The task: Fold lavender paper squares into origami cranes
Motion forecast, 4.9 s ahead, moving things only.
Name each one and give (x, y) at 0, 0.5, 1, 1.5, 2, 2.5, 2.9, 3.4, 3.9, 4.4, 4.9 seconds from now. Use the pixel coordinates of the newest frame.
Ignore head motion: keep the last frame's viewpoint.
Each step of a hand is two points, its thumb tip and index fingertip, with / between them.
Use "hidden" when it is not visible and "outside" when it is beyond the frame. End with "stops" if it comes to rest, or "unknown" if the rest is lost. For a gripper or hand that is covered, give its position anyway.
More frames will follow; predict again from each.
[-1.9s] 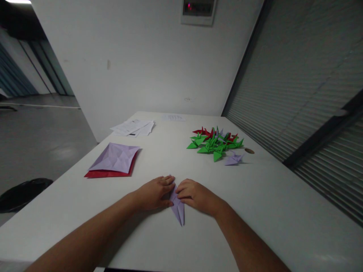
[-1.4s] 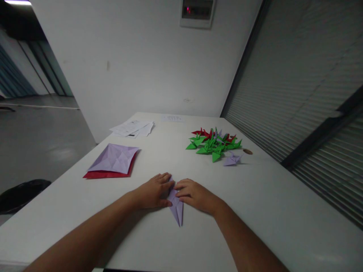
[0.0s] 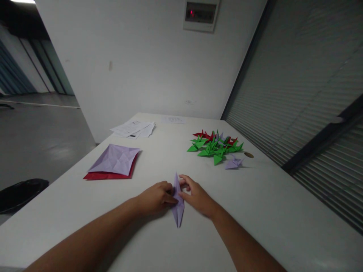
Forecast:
lavender origami paper crane in progress: (178, 202) (177, 193) (176, 192) (175, 194) (168, 192) (168, 169) (165, 170) (176, 183) (176, 186) stops
left hand: (173, 204)/(178, 206) (173, 192)/(173, 179) (178, 195)/(175, 184) (174, 197)/(176, 188) (163, 195)/(166, 183) (173, 186)/(173, 175) (169, 175)/(169, 175) (181, 189)/(180, 189) (179, 188)/(176, 187) (174, 183)/(165, 179) (172, 188)/(175, 179)
right hand: (180, 194)/(177, 177) (179, 186)/(183, 172) (176, 189)/(182, 173) (183, 183)/(186, 173) (182, 190)/(184, 193) (185, 177)/(186, 181) (175, 185)/(176, 190) (176, 185)/(177, 185) (176, 185)/(179, 190) (179, 189)/(174, 183) (179, 188)/(174, 182)

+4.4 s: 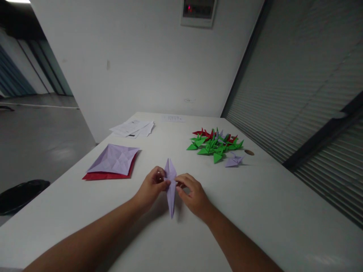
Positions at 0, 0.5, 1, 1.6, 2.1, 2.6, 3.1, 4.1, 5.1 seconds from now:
left hand: (172, 182)/(164, 178) (171, 188)/(174, 178) (173, 186)/(174, 179) (175, 186)/(171, 182) (176, 185)/(165, 179) (175, 185)/(174, 181) (173, 188)/(175, 177) (173, 186)/(178, 185) (170, 186)/(177, 185)
right hand: (178, 188)/(173, 182) (178, 187)/(173, 181) (178, 185)/(173, 182) (178, 184)/(181, 185) (176, 185)/(183, 181) (176, 184)/(184, 183) (176, 189)/(175, 180) (180, 187)/(175, 184) (183, 184)/(181, 178)

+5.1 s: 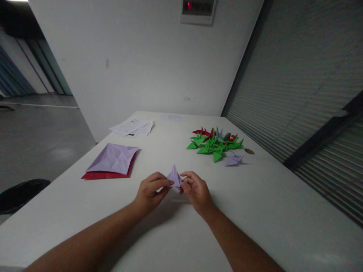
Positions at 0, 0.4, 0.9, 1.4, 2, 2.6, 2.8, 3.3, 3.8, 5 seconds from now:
lavender origami paper crane in progress: (175, 179) (178, 175) (174, 176) (174, 175) (174, 177) (176, 181) (176, 183) (175, 189) (175, 188) (176, 180)
left hand: (168, 185)/(175, 184) (171, 187)/(173, 185) (173, 184)/(166, 177) (172, 182)/(167, 175) (173, 185)/(167, 178) (174, 186)/(170, 180) (172, 185)/(171, 181) (172, 187)/(169, 184) (172, 190)/(172, 189) (174, 186)/(173, 182)
right hand: (181, 183)/(180, 177) (178, 184)/(185, 172) (176, 185)/(178, 180) (177, 186)/(177, 183) (176, 187)/(180, 178) (172, 189)/(175, 182) (173, 189)/(176, 186) (176, 191)/(178, 190) (175, 191)/(176, 190) (175, 189)/(176, 187)

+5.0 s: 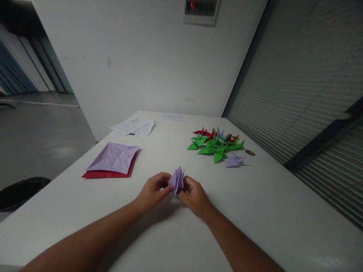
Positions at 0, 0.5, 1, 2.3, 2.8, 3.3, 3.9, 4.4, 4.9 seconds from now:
lavender origami paper crane in progress: (177, 181) (178, 180) (176, 183) (173, 191) (173, 193) (173, 188) (174, 187) (173, 188) (174, 183)
right hand: (176, 189)/(177, 188) (174, 190)/(173, 186) (176, 185)/(178, 191) (179, 180)/(181, 183) (180, 180)/(183, 180) (174, 189)/(176, 188) (176, 186)/(178, 189) (175, 186)/(178, 190) (176, 186)/(179, 186)

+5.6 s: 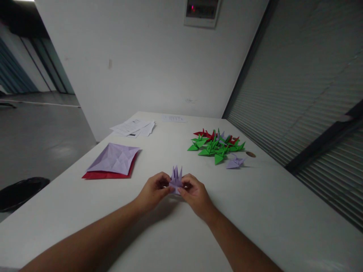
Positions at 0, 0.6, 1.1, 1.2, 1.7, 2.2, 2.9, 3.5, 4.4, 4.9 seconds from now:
right hand: (178, 188)/(180, 187) (182, 186)/(178, 186) (179, 188)/(178, 189) (179, 188)/(180, 187) (178, 188)/(182, 180) (179, 188)/(181, 179) (181, 187)/(177, 179) (180, 187)/(177, 187) stops

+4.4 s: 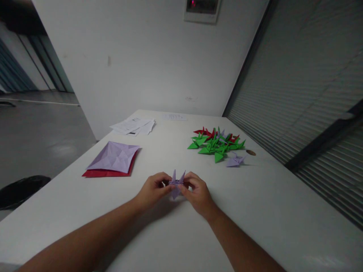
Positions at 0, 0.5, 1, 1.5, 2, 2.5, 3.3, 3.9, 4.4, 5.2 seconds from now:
lavender origami paper crane in progress: (177, 185) (176, 186) (175, 183) (172, 183) (174, 183) (175, 189) (175, 192) stops
left hand: (175, 186)/(174, 185) (175, 185)/(174, 185) (175, 185)/(170, 174) (172, 180)/(167, 175) (174, 184)/(173, 178) (177, 190)/(175, 183) (176, 193)/(173, 185) (175, 194)/(173, 188) stops
right hand: (179, 184)/(178, 186) (178, 186)/(178, 185) (177, 186)/(176, 180) (175, 189)/(175, 182) (178, 191)/(177, 183) (175, 191)/(179, 195) (173, 195)/(179, 196) stops

